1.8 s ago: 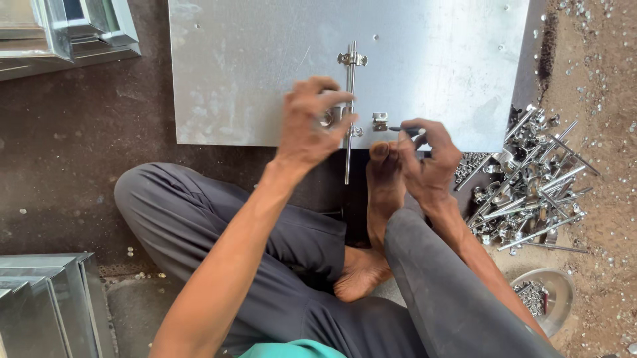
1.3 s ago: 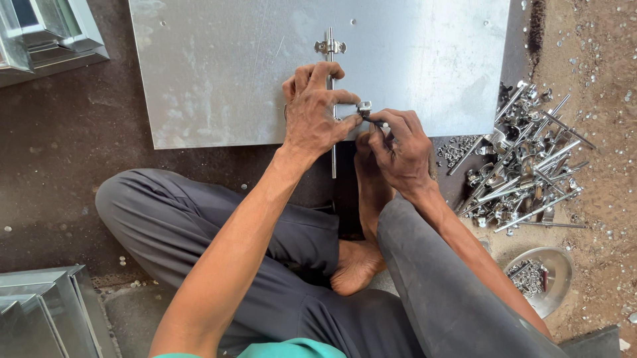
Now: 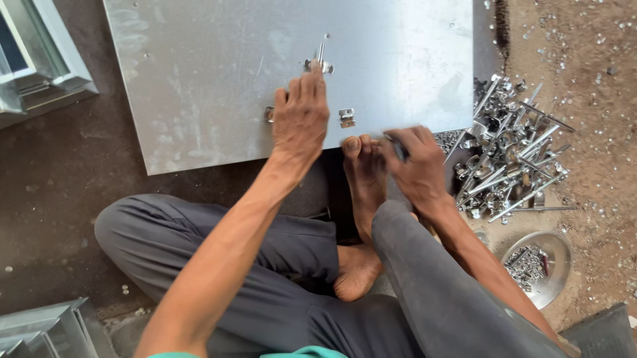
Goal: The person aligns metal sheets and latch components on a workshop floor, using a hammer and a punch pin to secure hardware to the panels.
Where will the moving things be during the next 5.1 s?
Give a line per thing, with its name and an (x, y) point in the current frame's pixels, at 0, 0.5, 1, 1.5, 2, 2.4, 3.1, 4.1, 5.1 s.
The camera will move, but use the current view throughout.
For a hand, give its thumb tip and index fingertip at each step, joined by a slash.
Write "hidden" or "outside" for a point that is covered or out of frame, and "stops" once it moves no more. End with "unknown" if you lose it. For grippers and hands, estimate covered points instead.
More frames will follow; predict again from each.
sheet metal panel with green underside: (294, 70) (294, 70) (290, 56) (316, 71) (320, 77) (312, 89) stops
sliding latch bolt with hasp: (315, 89) (304, 161) (286, 172) stops
small steel latch catch: (346, 118) (397, 157) (375, 153) stops
short black marker: (396, 145) hidden hidden hidden hidden hidden hidden hidden (418, 149)
flat-headed steel punch pin: (320, 214) (320, 214) (320, 214) (320, 214) (320, 214) (297, 209) (319, 123) (329, 121) (344, 114)
wooden-handled ball-peen hammer: hidden hidden (407, 173) (407, 173) (407, 173) (402, 170) (411, 194) (389, 161) (396, 155)
left hand: (310, 101)/(309, 63) (294, 187)/(316, 165) (219, 114)/(239, 127) (254, 118)/(264, 132) (275, 156)/(284, 156) (300, 211)/(298, 203) (315, 130)/(316, 108) (316, 127)/(326, 116) (339, 120)/(341, 110)
right hand: (381, 142)/(387, 130) (401, 164)/(407, 156) (452, 102)/(446, 102) (473, 105)/(467, 118) (450, 124)/(449, 139) (400, 188)/(415, 177) (432, 247)/(435, 219) (414, 211)/(415, 183) (422, 206)/(424, 197)

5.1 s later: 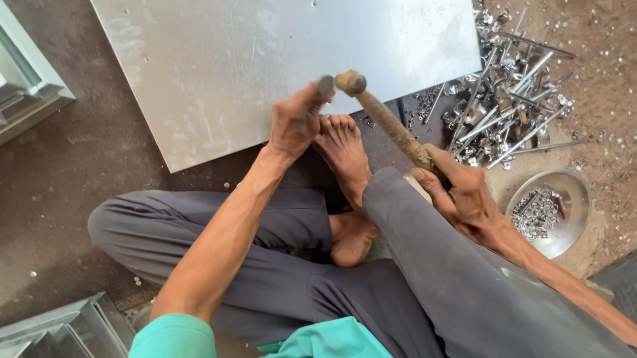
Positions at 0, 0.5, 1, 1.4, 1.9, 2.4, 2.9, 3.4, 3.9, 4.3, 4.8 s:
flat-headed steel punch pin: (325, 87) (351, 62) (353, 63) (353, 73) (361, 76) (220, 61) (100, 119) (271, 22) (292, 34) (267, 18) (308, 24)
wooden-handled ball-peen hammer: (390, 124) (446, 106) (456, 112) (440, 111) (409, 114) (494, 65) (447, 70) (350, 80) (345, 73) (374, 66) (515, 42)
left hand: (328, 94)/(328, 83) (350, 76)/(349, 61) (349, 75)/(346, 69) (354, 85)/(354, 70) (359, 84)/(358, 74) (218, 75)/(227, 60) (118, 117)/(120, 107) (269, 29)/(268, 21) (291, 44)/(289, 27) (285, 30)/(284, 22) (306, 37)/(304, 20)
right hand: (422, 176)/(425, 166) (457, 168)/(464, 140) (458, 159)/(453, 147) (456, 169)/(458, 143) (453, 169)/(456, 160) (469, 107)/(480, 120) (443, 104)/(457, 111) (362, 125)/(365, 101) (382, 115)/(375, 98) (387, 117)/(385, 103) (441, 104)/(432, 80)

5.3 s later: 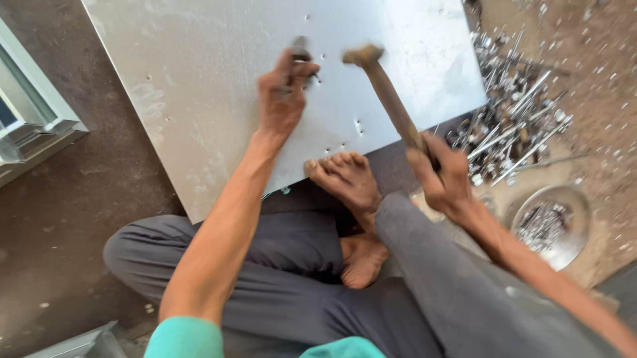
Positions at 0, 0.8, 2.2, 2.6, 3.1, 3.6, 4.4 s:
sheet metal panel with green underside: (294, 78) (289, 65) (256, 88) stops
sliding latch bolt with hasp: (269, 195) (269, 195) (279, 184) (262, 189) (236, 200) (229, 200) (229, 200)
steel bolt guide bracket: (286, 190) (286, 190) (275, 184) (249, 197) (229, 209) (268, 199) (319, 146)
flat-headed steel punch pin: (302, 52) (313, 220) stops
wooden-handled ball-peen hammer: (392, 104) (320, 209) stops
left hand: (309, 65)/(309, 60) (279, 168)/(266, 154) (266, 198)/(259, 176) (240, 206)/(237, 185) (212, 220)/(208, 192) (260, 205)/(252, 202) (304, 161)/(309, 154)
right hand: (417, 163)/(416, 145) (420, 122)/(416, 101) (422, 122)/(427, 117) (424, 119)/(427, 115) (403, 134)/(406, 127) (364, 156)/(366, 148) (319, 166)/(322, 160)

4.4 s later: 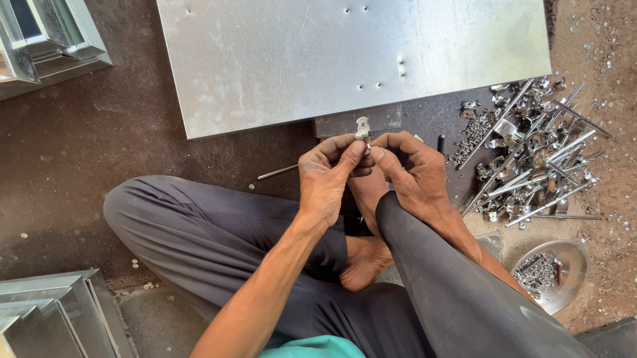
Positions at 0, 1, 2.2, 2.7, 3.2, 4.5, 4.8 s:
sheet metal panel with green underside: (353, 55) (353, 55) (353, 55) (353, 55) outside outside outside
steel bolt guide bracket: (363, 134) (373, 132) (382, 83) (374, 83) (365, 88) hidden hidden
rectangular steel anvil block: (356, 121) (356, 121) (356, 121) (356, 121) (356, 121) (356, 121) (385, 112)
left hand: (360, 145)/(362, 139) (368, 152)/(366, 138) (373, 75)/(370, 71) (362, 72)/(364, 69) (222, 110)/(228, 104) (389, 53)/(383, 63) (377, 18)/(382, 23)
right hand: (375, 153)/(376, 148) (395, 138)/(394, 130) (395, 78)/(397, 70) (387, 89)/(380, 63) (363, 115)/(369, 83) (453, 78)/(413, 62) (397, 99)/(411, 66)

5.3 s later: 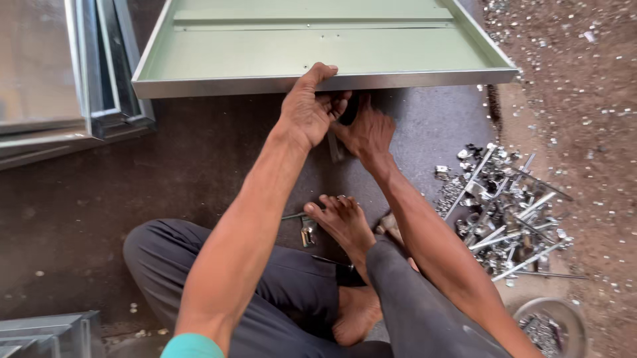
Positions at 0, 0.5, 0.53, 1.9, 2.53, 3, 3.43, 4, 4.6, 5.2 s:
sheet metal panel with green underside: (320, 38) (304, 100) (305, 100) (308, 104) (308, 107) (311, 112) (312, 109) (319, 101) (326, 98) (337, 90)
wooden-handled ball-peen hammer: (393, 234) (393, 234) (393, 234) (393, 241) (381, 191) (389, 166) (372, 187) (418, 111) (399, 121) (469, 138)
rectangular steel anvil block: (343, 129) hidden hidden hidden hidden hidden hidden hidden hidden (339, 158)
left hand: (329, 72)/(331, 78) (324, 172)/(326, 170) (324, 173)/(326, 170) (327, 172)/(318, 157) (327, 171)/(319, 158) (326, 173)/(315, 158) (331, 174)/(316, 156) (312, 159)/(315, 155) (329, 146)/(318, 138) (326, 150)/(309, 133)
right hand: (329, 126)/(356, 105) (392, 162)/(395, 167) (391, 163)/(393, 168) (404, 242)/(413, 233) (399, 233)/(401, 223) (396, 212)/(397, 222) (400, 236)/(399, 228) (401, 167)/(417, 165) (402, 173)/(412, 181) (415, 202)/(411, 197)

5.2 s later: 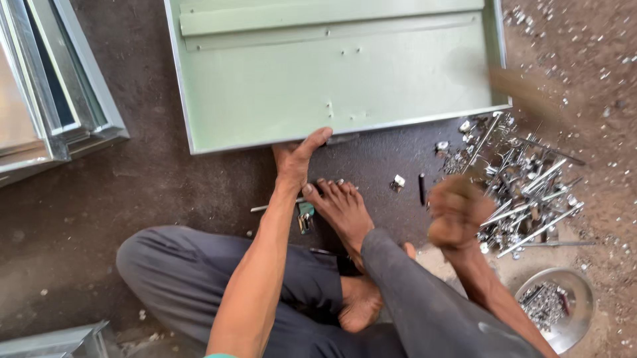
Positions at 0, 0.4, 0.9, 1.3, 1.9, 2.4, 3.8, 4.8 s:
sheet metal panel with green underside: (338, 60) (339, 52) (354, 33) (319, 26) stops
small steel latch catch: (397, 183) (397, 183) hidden hidden hidden hidden (400, 145) (394, 174)
wooden-handled ball-peen hammer: (503, 124) (569, 237) (398, 222) stops
left hand: (328, 134)/(308, 113) (328, 136)/(312, 118) (341, 166)/(331, 145) unknown
right hand: (429, 193)/(424, 184) (403, 192)/(403, 195) (357, 171)/(359, 173) (282, 155)/(289, 154) (372, 157)/(376, 151) (454, 157)/(467, 141) (404, 164)/(412, 153) (400, 178)/(398, 166)

